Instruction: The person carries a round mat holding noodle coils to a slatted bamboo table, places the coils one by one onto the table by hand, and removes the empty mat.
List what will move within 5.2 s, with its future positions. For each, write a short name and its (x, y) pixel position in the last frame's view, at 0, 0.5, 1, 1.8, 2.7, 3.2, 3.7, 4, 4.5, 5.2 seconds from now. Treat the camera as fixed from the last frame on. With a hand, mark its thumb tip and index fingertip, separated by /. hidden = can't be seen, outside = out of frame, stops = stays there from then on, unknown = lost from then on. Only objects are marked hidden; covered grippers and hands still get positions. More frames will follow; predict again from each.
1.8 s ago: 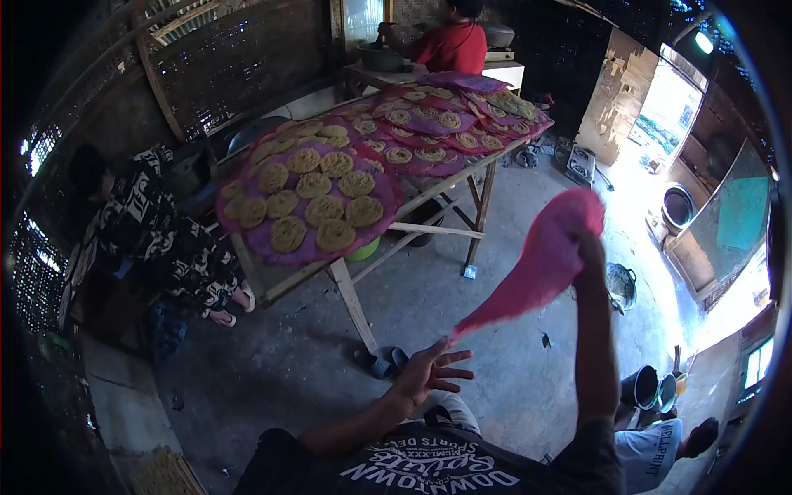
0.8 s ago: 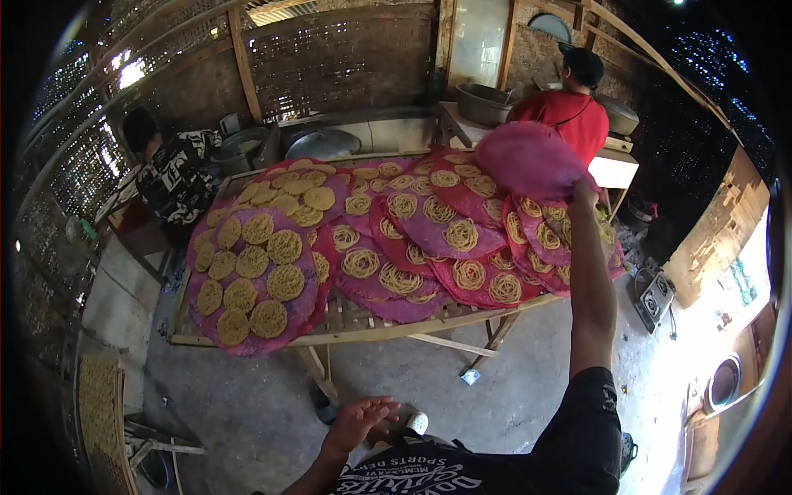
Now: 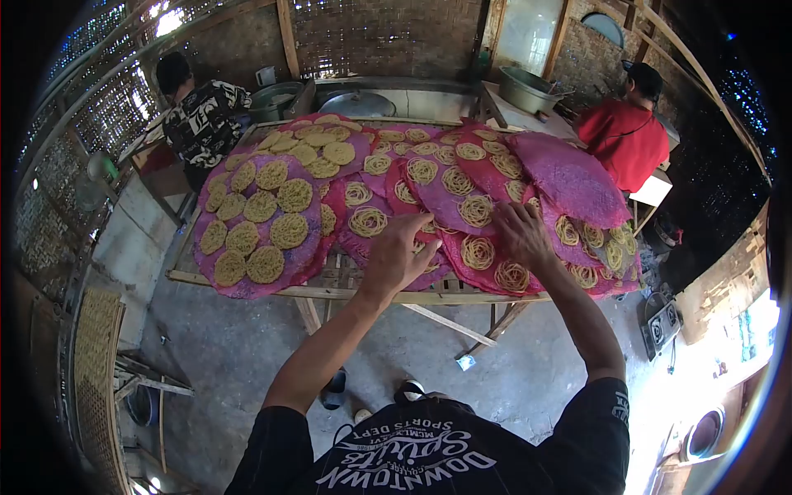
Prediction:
pink round mat with red rim: (458, 193) (455, 175) (463, 166) (416, 221) (414, 243) (417, 269) (412, 292) (410, 292) (301, 355) (160, 483)
yellow noodle coil: hidden hidden hidden (480, 209) (472, 218) (470, 231) (462, 245) (461, 240) (307, 304) (119, 456)
yellow noodle coil: hidden hidden hidden (456, 186) (442, 196) (431, 218) (424, 232) (422, 232) (272, 296) (131, 462)
yellow noodle coil: hidden hidden hidden (419, 181) (402, 202) (395, 235) (384, 253) (382, 254) (228, 350) (140, 489)
yellow noodle coil: hidden hidden hidden (426, 161) (399, 179) (382, 212) (372, 224) (368, 224) (213, 306) (133, 479)
yellow noodle coil: hidden hidden hidden (392, 161) (364, 188) (353, 231) (340, 251) (336, 252) (175, 356) outside
yellow noodle coil: hidden hidden hidden (437, 220) (436, 234) (442, 256) (432, 279) (431, 279) (301, 365) (145, 481)
yellow noodle coil: hidden hidden hidden (464, 247) (471, 254) (481, 268) (474, 284) (474, 284) (370, 346) (149, 458)
yellow noodle coil: hidden hidden hidden (387, 198) (374, 222) (378, 262) (367, 292) (368, 293) (233, 395) outside
left hand: (438, 242)/(429, 215) (432, 179)/(436, 202) (430, 159)/(434, 165) (359, 240)/(357, 232) (347, 254)/(345, 245) (363, 307)/(363, 296) (336, 326)/(334, 315) (340, 312)/(337, 301) (221, 423)/(214, 403) outside
right hand: (504, 236)/(496, 212) (508, 207)/(502, 189) (513, 206)/(511, 187) (459, 291)/(450, 268) (508, 223)/(520, 217) (461, 285)/(434, 274) (530, 264)/(494, 247) (484, 273)/(478, 267) (375, 334)/(366, 304) (128, 454)/(126, 449)

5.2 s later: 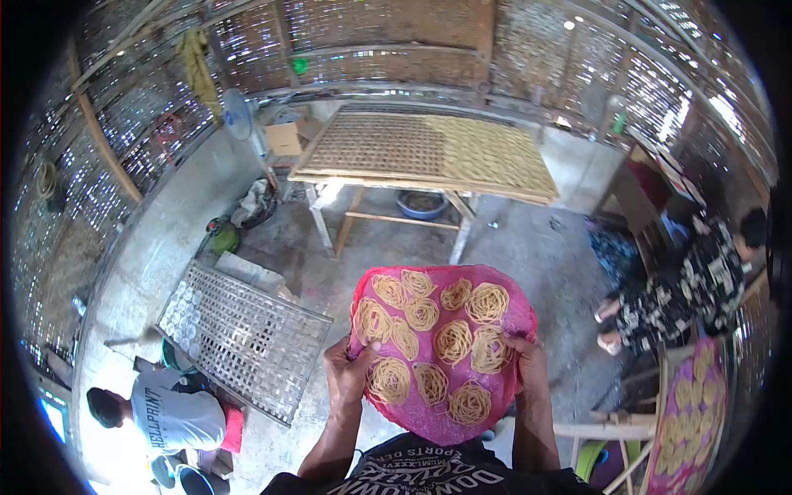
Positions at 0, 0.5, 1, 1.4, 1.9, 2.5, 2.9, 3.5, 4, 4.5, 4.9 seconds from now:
pink round mat with red rim: (442, 349) (377, 200) (347, 150) (338, 162) stops
yellow noodle coil: (488, 303) (400, 154) (364, 120) (361, 145) (359, 136) (359, 140) (373, 137) (411, 130) (419, 121) (411, 117) (412, 117)
yellow noodle coil: (455, 295) (383, 164) (356, 130) (351, 146) stops
yellow noodle coil: (421, 313) (360, 174) (340, 134) (334, 145) stops
yellow noodle coil: (417, 283) (356, 165) (341, 132) (335, 143) stops
yellow noodle coil: (389, 291) (334, 166) (326, 129) (321, 143) stops
yellow noodle coil: (453, 342) (384, 186) (352, 140) (345, 157) (346, 149) stops
yellow noodle coil: (490, 350) (412, 188) (368, 142) (359, 163) (358, 155) stops
yellow noodle coil: (403, 338) (348, 185) (328, 138) (323, 153) stops
left hand: (377, 345)/(376, 334) (327, 191)/(325, 186) (315, 137)/(315, 133) (306, 163)/(300, 162) (343, 136)/(343, 133) (351, 139)/(355, 133) (371, 133)/(371, 133) (408, 123)/(408, 125) (413, 118)/(415, 119) (409, 112)/(406, 113) (413, 113)/(411, 115)
right hand: (505, 333)/(501, 319) (421, 168)/(414, 168) (373, 127)/(370, 129) (369, 158)/(371, 158) (360, 141)/(362, 138) (358, 141)/(363, 143) (379, 131)/(378, 133) (417, 130)/(417, 131) (425, 120)/(424, 121) (419, 117)/(418, 121) (418, 117)/(418, 122)

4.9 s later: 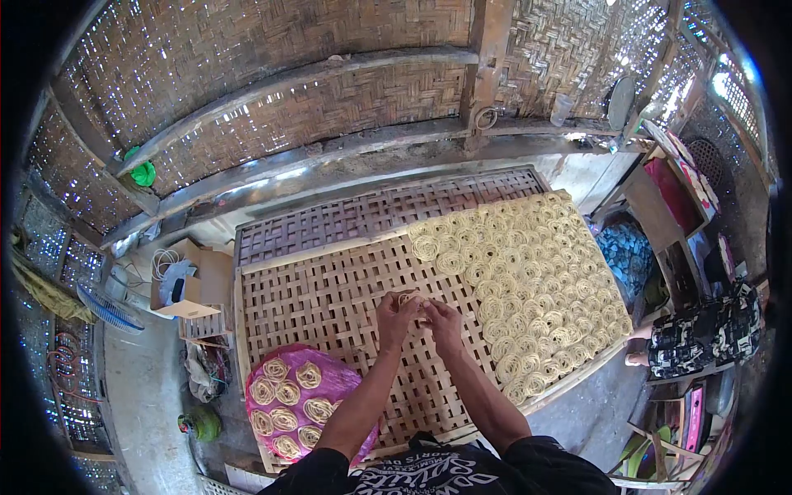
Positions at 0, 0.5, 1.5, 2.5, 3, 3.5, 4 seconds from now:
yellow noodle coil: (415, 304) (429, 265) (453, 273) stops
yellow noodle coil: (308, 375) (308, 375) (309, 372) (444, 302) (457, 284) (449, 298) (430, 312)
yellow noodle coil: (276, 370) (276, 370) (276, 370) hidden hidden (259, 356) (306, 392)
left hand: (415, 298)/(408, 299) (423, 264)/(418, 260) (318, 381)/(310, 374) (287, 371)/(274, 361) (262, 344)/(261, 348) (239, 347)/(233, 338) (357, 355)/(347, 340)
right hand: (427, 303)/(424, 300) (441, 262)/(441, 256) (354, 364)/(352, 350) (438, 301)/(440, 298) (454, 285)/(455, 280) (452, 295)/(452, 292) (433, 308)/(428, 301)

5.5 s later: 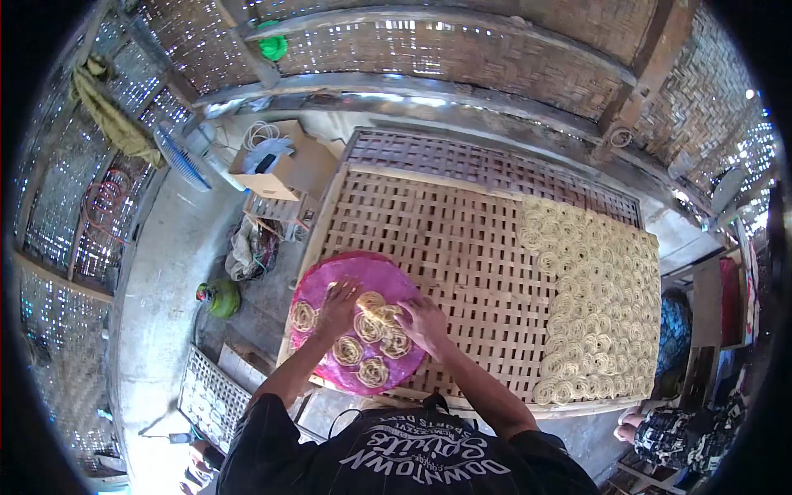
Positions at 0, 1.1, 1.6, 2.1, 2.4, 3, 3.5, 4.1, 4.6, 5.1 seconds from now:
yellow noodle coil: (387, 316) (459, 290) (510, 291) (517, 283) (521, 279) (529, 257) stops
yellow noodle coil: (371, 303) (428, 306) (466, 292) (476, 301) (486, 298) (498, 282) (497, 271) (516, 273) (532, 285) (546, 285)
yellow noodle coil: hidden (401, 313) hidden hidden hidden hidden hidden (484, 285) hidden hidden
left hand: (352, 305)/(362, 285) (436, 295)/(447, 276) (473, 281)/(481, 268) (511, 282)/(509, 278) (516, 278)/(515, 271) (518, 252)/(513, 250) (502, 233)/(508, 240) (492, 279)/(491, 274) (527, 277)/(520, 281) (542, 282)/(536, 277)
right hand: (397, 318)/(404, 301) (473, 284)/(476, 274) (523, 279)/(523, 272) (520, 285)/(527, 268) (526, 281)/(529, 275) (539, 255)/(541, 249) (511, 268)/(513, 263) (523, 270)/(516, 269) (542, 281)/(537, 277) (554, 285)/(559, 281)

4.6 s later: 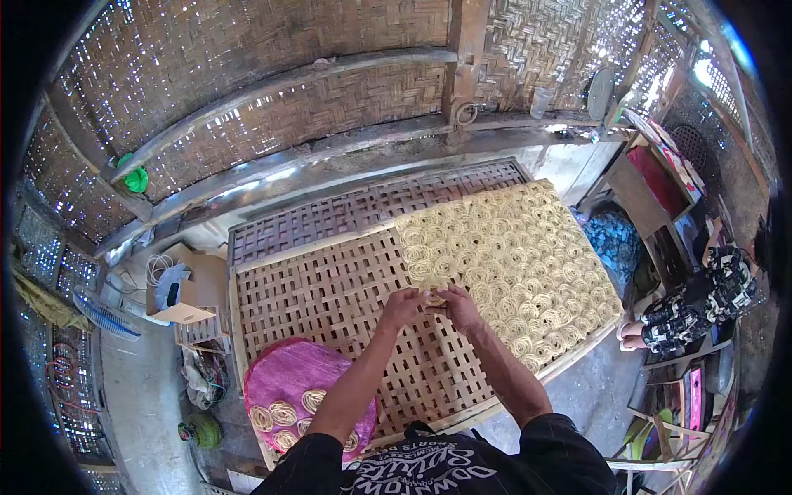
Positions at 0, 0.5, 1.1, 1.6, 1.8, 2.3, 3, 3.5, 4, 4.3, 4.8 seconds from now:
yellow noodle coil: (433, 298) (452, 288) stops
yellow noodle coil: hidden hidden (413, 301) (380, 316) (386, 321) (424, 303) (427, 281) stops
left hand: (424, 295)/(421, 300) (446, 288)/(438, 287) (400, 273)/(413, 272) (354, 294)/(372, 281) (365, 293)/(380, 288) (416, 300)/(410, 286) (416, 280)/(415, 273) (364, 337)/(364, 327) (295, 418)/(294, 412) (295, 416)/(293, 410) (308, 409)/(304, 398)
right hand: (439, 291)/(434, 289) (458, 284)/(463, 278) (424, 306)/(422, 302) (391, 330)/(394, 321) (393, 328)/(400, 324) (432, 298)/(436, 285) (435, 277)/(437, 270) (411, 311)/(411, 297) (320, 418)/(316, 409) (321, 419)/(318, 411) (313, 418)/(310, 408)

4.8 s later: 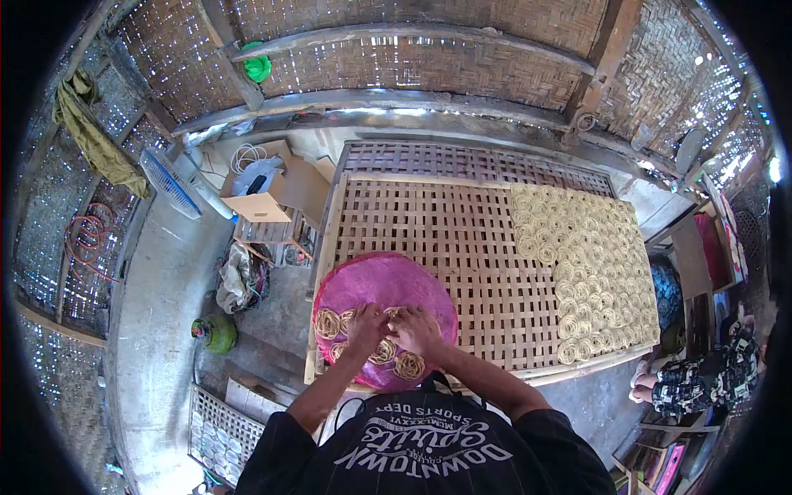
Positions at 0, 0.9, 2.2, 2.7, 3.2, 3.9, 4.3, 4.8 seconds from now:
yellow noodle coil: (394, 321) (466, 291) (549, 269) (556, 264) hidden hidden hidden hidden
yellow noodle coil: (431, 330) (431, 331) hidden (534, 272) (532, 268) (535, 264) hidden hidden
left hand: (385, 326)/(387, 313) (433, 329)/(430, 322) (543, 268)/(536, 267) (536, 246)/(539, 248) (527, 261)/(524, 255) (481, 274)/(481, 267) (346, 326)/(343, 317) (370, 329)/(362, 320)
right hand: (392, 334)/(392, 323) (481, 281)/(472, 280) (555, 265)/(558, 262) (544, 264)/(537, 267) (539, 262)/(542, 260) (542, 265)/(544, 261) (445, 311)/(447, 304) (389, 332)/(387, 325)

